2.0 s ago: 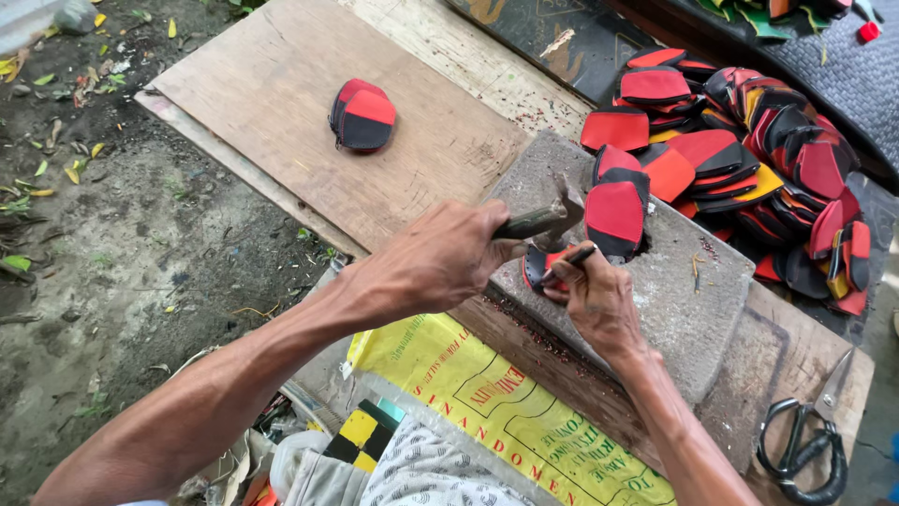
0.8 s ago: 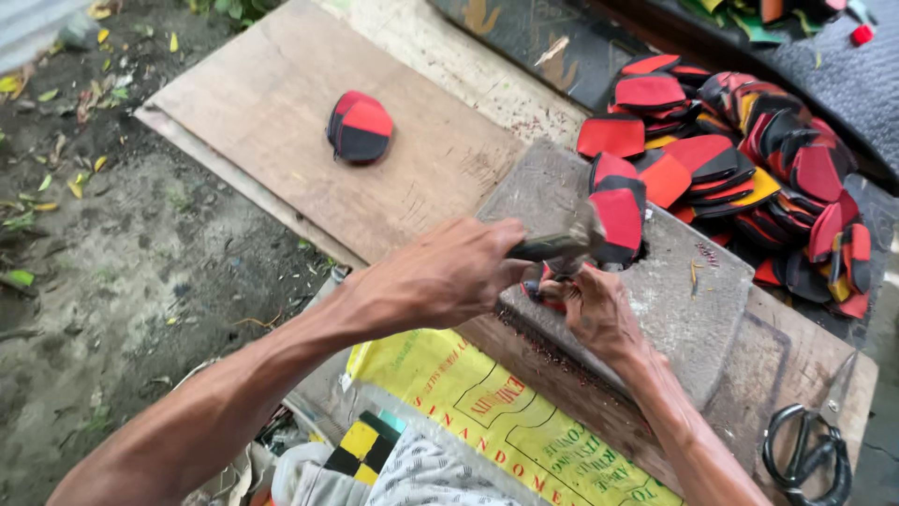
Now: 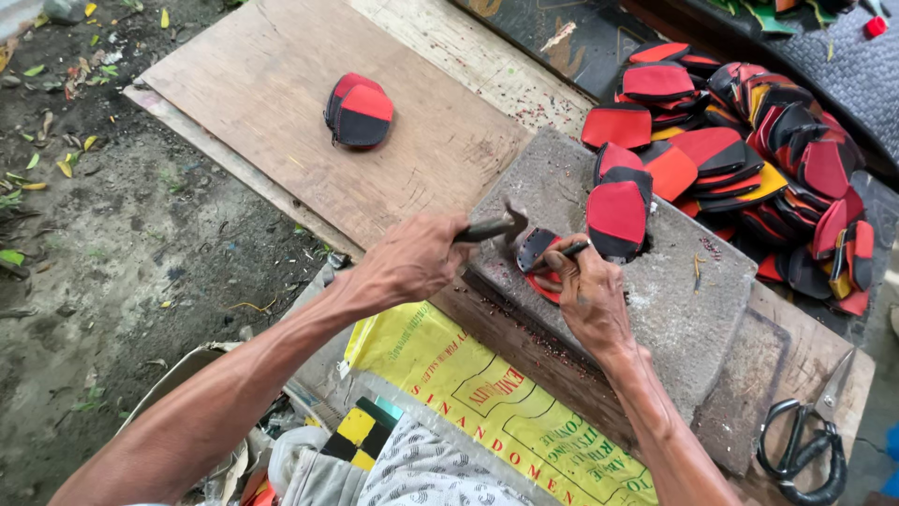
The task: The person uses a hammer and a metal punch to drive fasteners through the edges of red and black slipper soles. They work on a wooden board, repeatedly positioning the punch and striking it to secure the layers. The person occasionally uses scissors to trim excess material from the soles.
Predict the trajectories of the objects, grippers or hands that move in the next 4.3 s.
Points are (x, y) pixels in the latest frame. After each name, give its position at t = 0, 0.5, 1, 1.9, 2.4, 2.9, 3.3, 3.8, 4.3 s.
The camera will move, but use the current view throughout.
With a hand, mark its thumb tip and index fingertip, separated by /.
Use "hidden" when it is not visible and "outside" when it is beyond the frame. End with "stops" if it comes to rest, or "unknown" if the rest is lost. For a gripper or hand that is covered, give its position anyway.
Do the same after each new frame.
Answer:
claw hammer: (485, 231) (541, 189) (556, 221) (609, 126) (535, 211) (500, 249) stops
metal punch: (570, 250) (558, 251) (560, 252) (564, 255) (572, 249) (673, 236) (677, 207) (692, 205) (699, 205)
crimson sole with black tip: (615, 219) (615, 219) (615, 219) (615, 219) (615, 219) (621, 198) (531, 172) stops
left hand: (474, 248)/(465, 241) (531, 214)/(501, 213) (533, 246)/(503, 240) (578, 192)/(541, 201) (515, 245)/(492, 240) (485, 268)/(468, 260) stops
right hand: (552, 252)/(552, 255) (540, 253)/(549, 259) (544, 255)/(551, 256) (551, 258)/(550, 265) (553, 253)/(564, 260) (672, 222)/(667, 228) (679, 190)/(663, 196) (688, 195)/(680, 198) (701, 195)/(694, 197)

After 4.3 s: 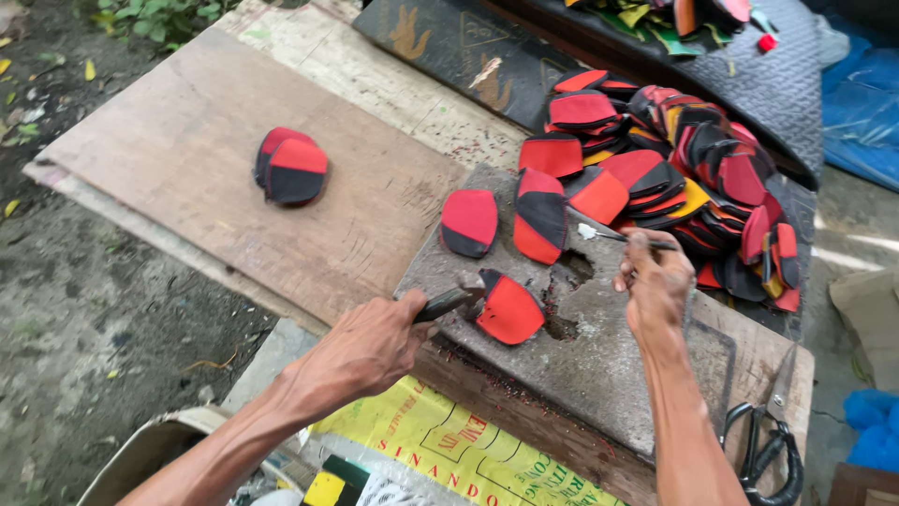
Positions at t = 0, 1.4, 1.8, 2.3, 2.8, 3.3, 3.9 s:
claw hammer: (444, 302) (446, 284) (528, 266) (506, 304) (452, 322) (456, 285) (517, 297)
metal punch: (636, 240) (528, 310) (516, 311) (531, 314) (546, 318) (533, 316) (523, 318)
orange-red and black sole: (507, 308) (502, 307) (501, 328) (495, 328) (505, 309) (502, 312) (503, 326)
left hand: (426, 327)/(409, 318) (437, 308)/(426, 300) (501, 310)/(466, 309) (486, 328)/(454, 320) (432, 342)/(424, 328) (444, 312)/(441, 302) (499, 328)/(464, 322)
right hand: (637, 231)/(631, 233) (514, 316)/(511, 319) (499, 317)/(502, 314) (503, 319)/(509, 320) (534, 316)/(525, 319) (521, 321)/(520, 320) (515, 324)/(515, 327)

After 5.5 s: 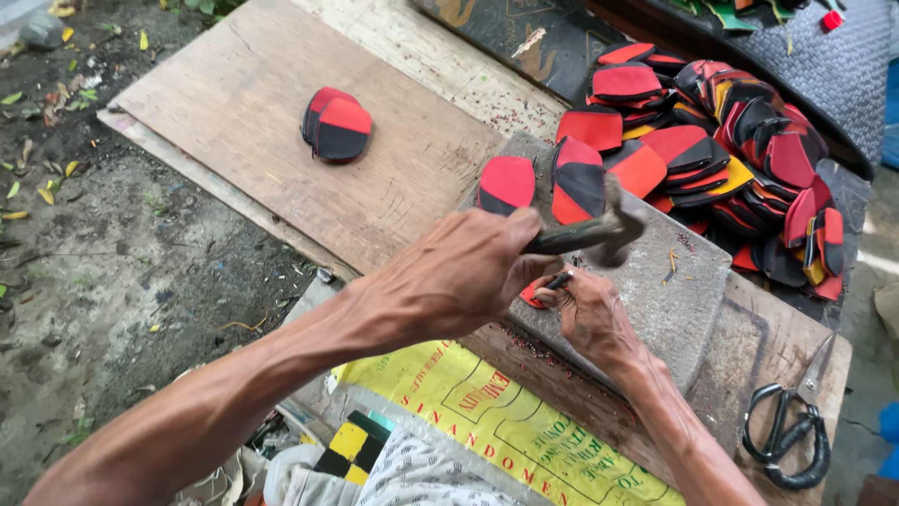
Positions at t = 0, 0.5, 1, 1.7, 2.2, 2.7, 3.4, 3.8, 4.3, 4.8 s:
claw hammer: (570, 236) (530, 246) (466, 254) (481, 214) (539, 204) (506, 157) (477, 271) (483, 231) (470, 193) (520, 212)
metal punch: (558, 280) (551, 270) (545, 260) (545, 268) (535, 266) (528, 262) (561, 254) (550, 271) (543, 263) (530, 262)
orange-red and black sole: (537, 291) (526, 283) (522, 267) (522, 262) (524, 270) (522, 262) (527, 267) (529, 262) (525, 262) (517, 271)
left hand: (565, 259)/(531, 245) (508, 268)/(485, 263) (447, 270)/(439, 258) (467, 240)/(448, 237) (526, 239)/(493, 235) (512, 194)/(514, 202) (459, 285)/(436, 274) (463, 245)/(452, 243) (466, 214)/(437, 222) (509, 240)/(487, 230)
right hand: (555, 287)/(539, 279) (549, 288)/(544, 284) (537, 257)/(532, 263) (527, 272)/(530, 274) (515, 273)/(521, 270) (519, 269)/(522, 268) (543, 249)/(542, 257) (535, 272)/(534, 276) (528, 265)/(529, 268) (518, 267)/(522, 265)

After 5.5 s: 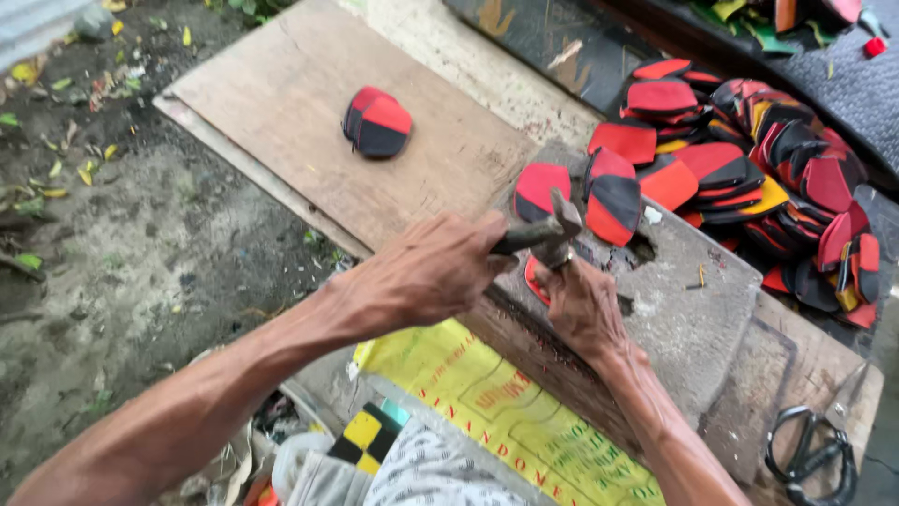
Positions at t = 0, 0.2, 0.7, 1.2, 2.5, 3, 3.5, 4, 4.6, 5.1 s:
claw hammer: (528, 236) (514, 257) (514, 241) (508, 195) (511, 253) (514, 228) (532, 211) (572, 217) (531, 236) (512, 237)
metal punch: (580, 250) (586, 248) (581, 263) (571, 263) (587, 265) (580, 269) (572, 269) (565, 272) (580, 260) (587, 270)
orange-red and black sole: (537, 275) (552, 273) (560, 259) (554, 260) (559, 262) (558, 261) (556, 265) (552, 276) (553, 268) (560, 257)
left hand: (507, 255)/(490, 244) (495, 278)/(474, 265) (493, 257)/(486, 247) (503, 217)/(478, 218) (482, 274)/(481, 256) (510, 244)/(492, 244) (524, 232)/(501, 232) (568, 245)/(534, 238) (511, 262)/(489, 251) (488, 251)/(485, 241)
right hand: (542, 267)/(549, 260) (565, 248)/(565, 257) (564, 262)/(562, 268) (560, 265)/(559, 266) (577, 261)/(573, 262) (566, 270)/(565, 273) (554, 274)/(564, 272) (548, 275)/(554, 270) (560, 266)/(569, 266) (570, 274)/(567, 276)

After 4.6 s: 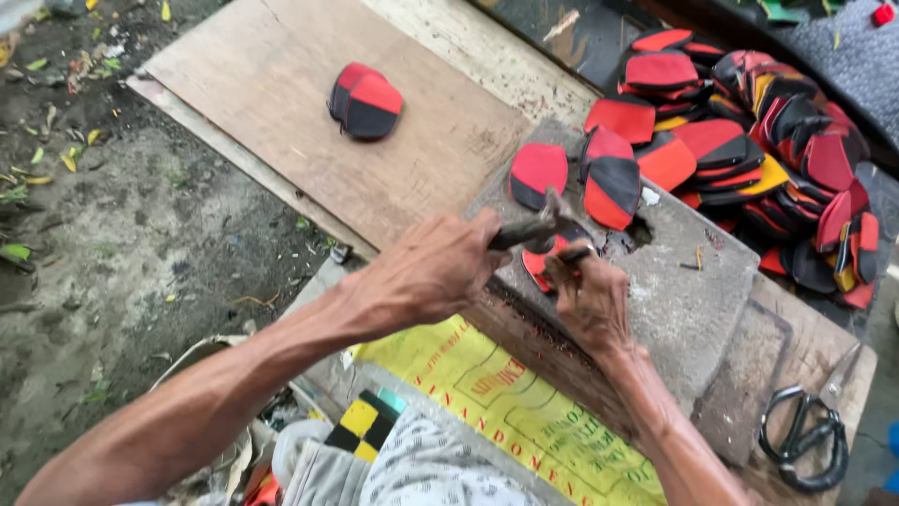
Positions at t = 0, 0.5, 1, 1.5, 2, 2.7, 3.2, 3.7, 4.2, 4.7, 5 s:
claw hammer: (521, 232) (503, 232) (503, 234) (556, 188) (579, 164) (495, 239) (495, 244) (575, 222) (620, 82) (531, 210) (520, 267)
metal punch: (572, 254) (579, 264) (573, 266) (561, 265) (561, 262) (584, 266) (577, 268) (571, 270) (567, 270) (640, 243) (635, 252)
orange-red and black sole: (545, 263) (551, 252) (553, 254) (549, 257) (549, 276) (554, 256) (557, 254) (550, 266) (554, 260) (581, 242) (627, 258)
left hand: (501, 259)/(479, 248) (479, 247)/(476, 236) (476, 250)/(476, 235) (545, 232)/(510, 231) (590, 211)/(559, 208) (479, 258)/(465, 249) (483, 263)/(466, 249) (559, 245)/(528, 235) (598, 177)/(578, 178) (522, 234)/(506, 230) (531, 284)/(534, 227)
right hand: (552, 260)/(561, 261) (562, 268)/(559, 271) (559, 270)/(558, 272) (544, 269)/(554, 269) (547, 266)/(548, 265) (569, 268)/(565, 276) (563, 271)/(561, 279) (560, 270)/(558, 276) (551, 272)/(557, 274) (618, 253)/(610, 258) (667, 280)/(677, 264)

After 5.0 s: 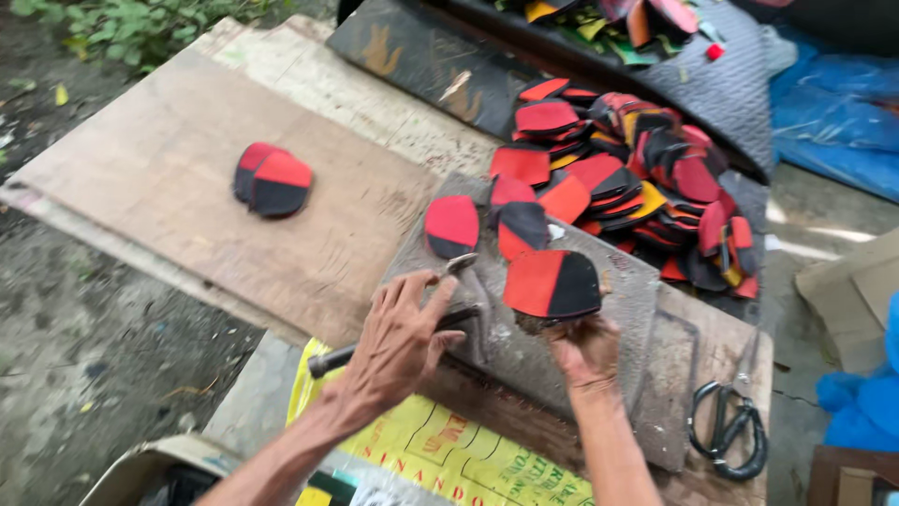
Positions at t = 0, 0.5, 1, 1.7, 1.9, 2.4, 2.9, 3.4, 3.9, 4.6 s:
claw hammer: (435, 325) (433, 313) (433, 313) (433, 313) (433, 313) (433, 313) (414, 324) (388, 277) (420, 279) (436, 282)
metal punch: (555, 280) (551, 293) (548, 304) (555, 303) (562, 312) (579, 293) (619, 294) (534, 268) (523, 278) (522, 286)
orange-red and black sole: (552, 284) (547, 286) (470, 250) (283, 153) stops
crimson sole with black tip: (451, 226) (451, 226) (451, 226) (451, 226) (489, 222) (505, 230) (568, 306) (488, 302) (474, 304) (489, 324)
left hand: (456, 333)/(449, 278) (522, 333)/(516, 290) (450, 269)/(448, 245) (372, 169)/(365, 132) (484, 231)/(496, 188) (494, 239)/(482, 224) (454, 331)/(432, 315) (424, 300)/(402, 292) (448, 321)/(421, 296) (448, 309)/(438, 288)
right hand: (590, 300)/(595, 285) (577, 309)/(570, 293) (565, 276)/(555, 285) (560, 294)/(549, 302) (567, 300)/(555, 306) (575, 290)/(563, 281) (595, 299)/(593, 291) (509, 280)/(509, 274) (499, 287)/(503, 276) (495, 310)/(493, 298)

